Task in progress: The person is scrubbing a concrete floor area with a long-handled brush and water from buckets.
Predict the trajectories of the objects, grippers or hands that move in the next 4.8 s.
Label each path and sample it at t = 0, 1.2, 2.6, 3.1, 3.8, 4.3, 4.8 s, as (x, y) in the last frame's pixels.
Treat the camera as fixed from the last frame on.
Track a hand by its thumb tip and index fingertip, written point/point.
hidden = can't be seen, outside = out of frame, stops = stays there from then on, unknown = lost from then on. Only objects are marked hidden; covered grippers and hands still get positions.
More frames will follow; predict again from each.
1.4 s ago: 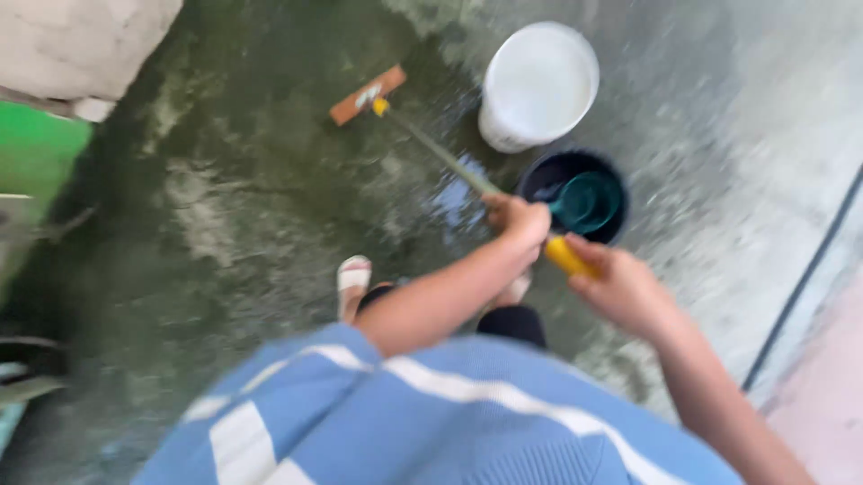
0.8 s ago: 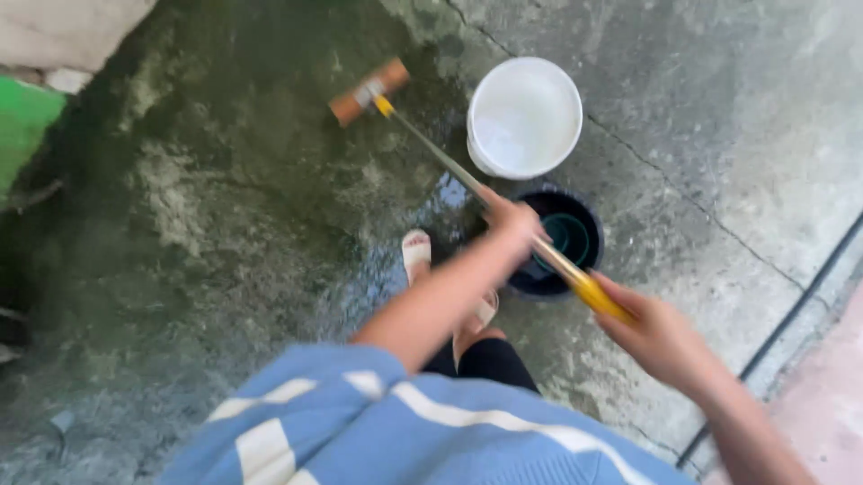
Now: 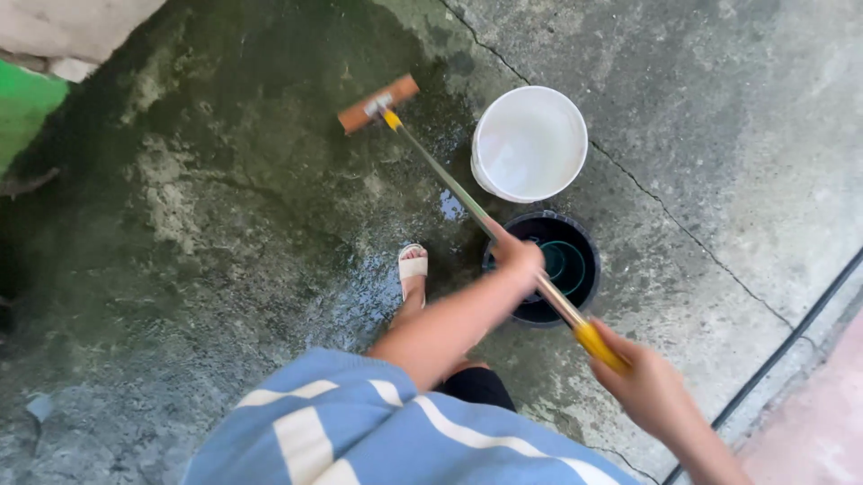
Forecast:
long-handled scrub brush with yellow grip: (472, 206) (434, 140) (365, 148) (390, 183) (392, 190) (320, 81) (397, 139)
left hand: (526, 249)/(480, 217) (480, 184)/(442, 160) (414, 189)/(379, 163) (447, 240)/(406, 208) (443, 235)/(407, 208) (370, 121)/(338, 97) (450, 191)/(414, 159)
right hand: (585, 359)/(588, 316) (522, 276)/(529, 240) (446, 270)/(454, 233) (497, 338)/(501, 297) (487, 338)/(491, 292) (383, 188)/(391, 157) (485, 278)/(492, 246)

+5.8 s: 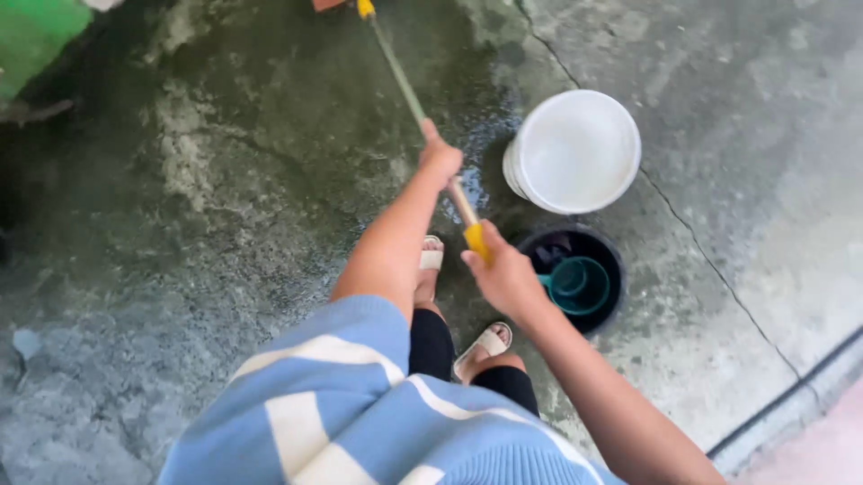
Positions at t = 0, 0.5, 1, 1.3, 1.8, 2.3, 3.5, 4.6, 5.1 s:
long-handled scrub brush with yellow grip: (417, 112) (543, 297) (550, 285) (525, 193) (491, 161) (489, 273) (234, 85) (86, 105) outside
left hand: (455, 158)/(424, 126) (589, 354)/(548, 303) (590, 326)/(548, 278) (565, 243)/(526, 206) (531, 222)/(504, 195) (549, 304)/(502, 274) (296, 117)/(265, 100) (45, 248)/(52, 195) (88, 116)/(92, 79)
right hand: (473, 258)/(493, 223) outside/(648, 456) (659, 482)/(668, 440) (623, 363)/(629, 325) (584, 338)/(593, 296) (637, 426)/(634, 379) (266, 197)/(275, 192) (123, 162)/(135, 160) (144, 52)/(152, 51)

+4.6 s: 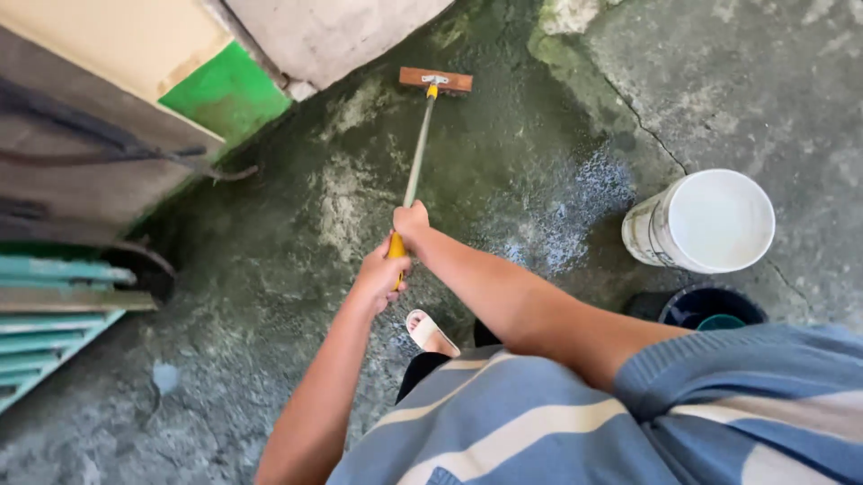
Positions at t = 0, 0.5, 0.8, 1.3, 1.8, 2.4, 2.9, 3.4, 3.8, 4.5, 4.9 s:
long-handled scrub brush with yellow grip: (417, 164) (427, 66) (423, 67) (368, 70) (439, 0) outside outside outside outside outside outside
left hand: (409, 264)/(397, 227) (402, 172)/(398, 147) (394, 164)/(391, 132) (294, 137)/(305, 106) (389, 63)/(391, 39) outside outside outside outside outside outside
right hand: (402, 208)/(405, 208) (407, 131)/(410, 130) (400, 126)/(405, 124) (335, 127)/(346, 126) (410, 59)/(415, 62) outside outside outside outside outside outside

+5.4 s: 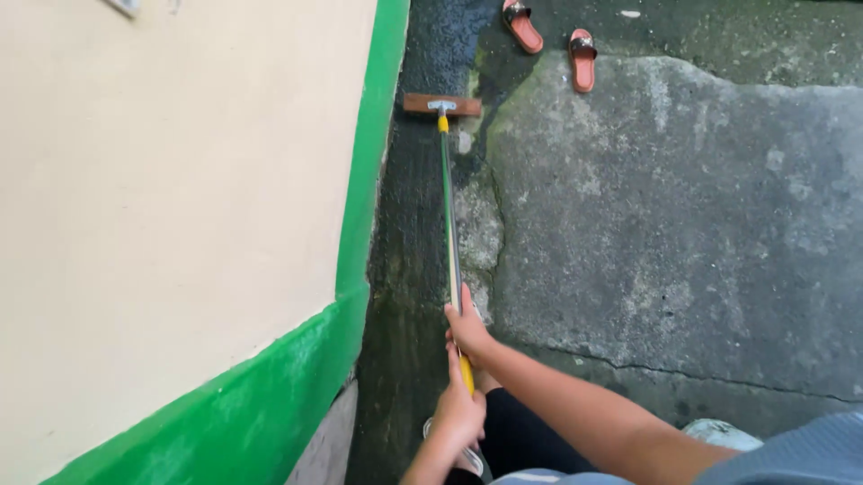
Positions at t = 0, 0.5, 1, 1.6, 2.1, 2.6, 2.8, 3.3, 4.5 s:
long-handled scrub brush with yellow grip: (452, 229) (449, 130) (414, 339) (408, 373) (409, 348) (402, 398) (397, 360) (395, 433) outside
left hand: (475, 389)/(444, 337) (465, 247)/(440, 209) outside outside outside outside outside outside outside
right hand: (444, 298)/(463, 274) (440, 193)/(457, 176) (399, 359)/(427, 330) (400, 368)/(420, 331) (409, 338)/(422, 305) (412, 378)/(416, 342) (407, 346)/(410, 316) (404, 395)/(409, 360) (469, 475)/outside

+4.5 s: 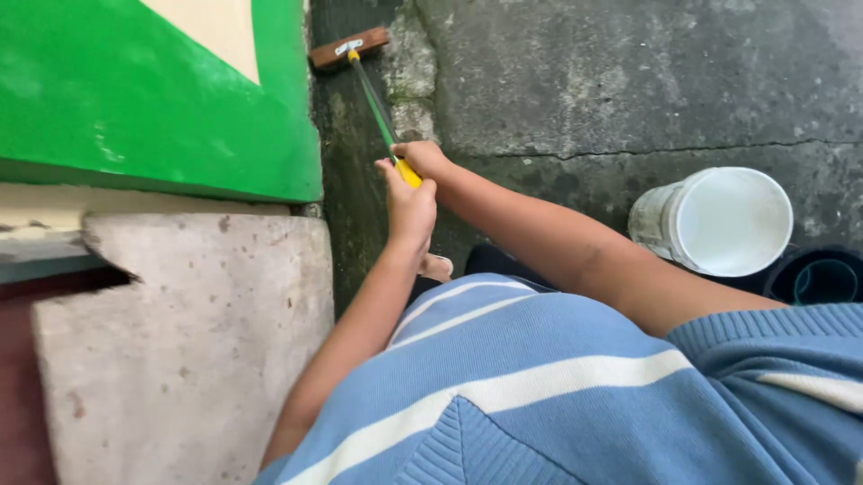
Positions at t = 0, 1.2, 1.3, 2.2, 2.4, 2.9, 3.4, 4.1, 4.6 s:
long-handled scrub brush with yellow grip: (379, 115) (676, 307) (686, 298) (662, 287) (659, 283) (682, 283) (672, 284) (672, 411) (666, 466)
green plastic water dipper: (824, 283) (824, 283) (824, 283) (824, 283) (829, 276) (794, 288) outside (811, 309) (707, 308)
left hand: (428, 176)/(372, 155) (717, 375)/(717, 363) (724, 360)/(725, 351) (735, 360)/(735, 370) (732, 360)/(732, 367) (742, 344)/(741, 346) (707, 335)/(707, 345) (688, 473)/(689, 481) outside
right hand: (391, 146)/(390, 160) (711, 365)/(695, 351) (736, 356)/(724, 342) (775, 293)/(768, 298) (773, 284)/(765, 287) (757, 298)/(759, 314) (824, 344)/(834, 358) (769, 289)/(776, 303) (680, 304)/(687, 306)

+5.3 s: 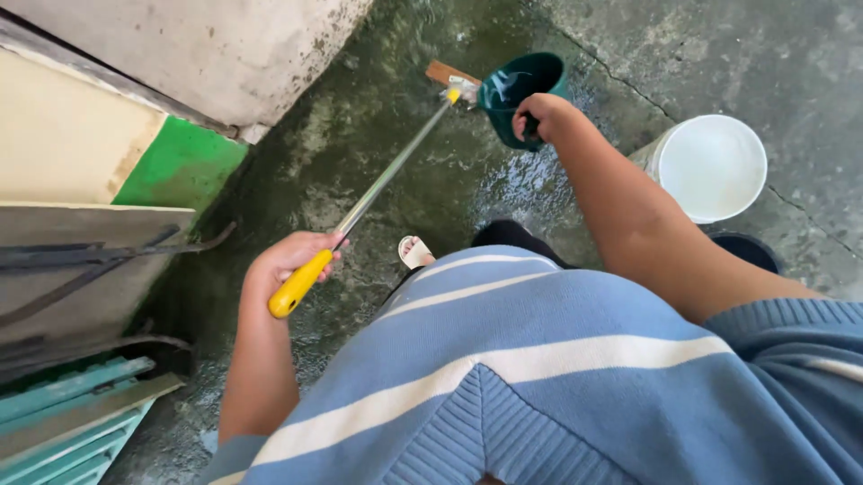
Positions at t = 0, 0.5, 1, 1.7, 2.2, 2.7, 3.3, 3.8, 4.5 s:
long-handled scrub brush with yellow grip: (391, 168) (385, 149) (337, 147) (241, 112) (243, 98) (274, 117) (335, 57) outside (418, 48)
green plastic water dipper: (523, 94) (491, 93) (436, 83) (333, 86) (309, 49) (381, 7) outside outside (516, 81)
left hand: (342, 238)/(349, 250) (337, 201)/(337, 220) (303, 199)/(301, 204) (232, 134)/(236, 145) (231, 120)/(227, 125) (268, 168)/(255, 176) (327, 103)/(319, 107) (361, 33)/(354, 37) (415, 96)/(410, 100)
right hand: (516, 113)/(521, 114) (485, 125)/(487, 133) (434, 113)/(436, 116) (344, 138)/(342, 147) (327, 99)/(328, 104) (413, 50)/(412, 52) (425, 41)/(426, 38) outside (495, 108)/(488, 113)

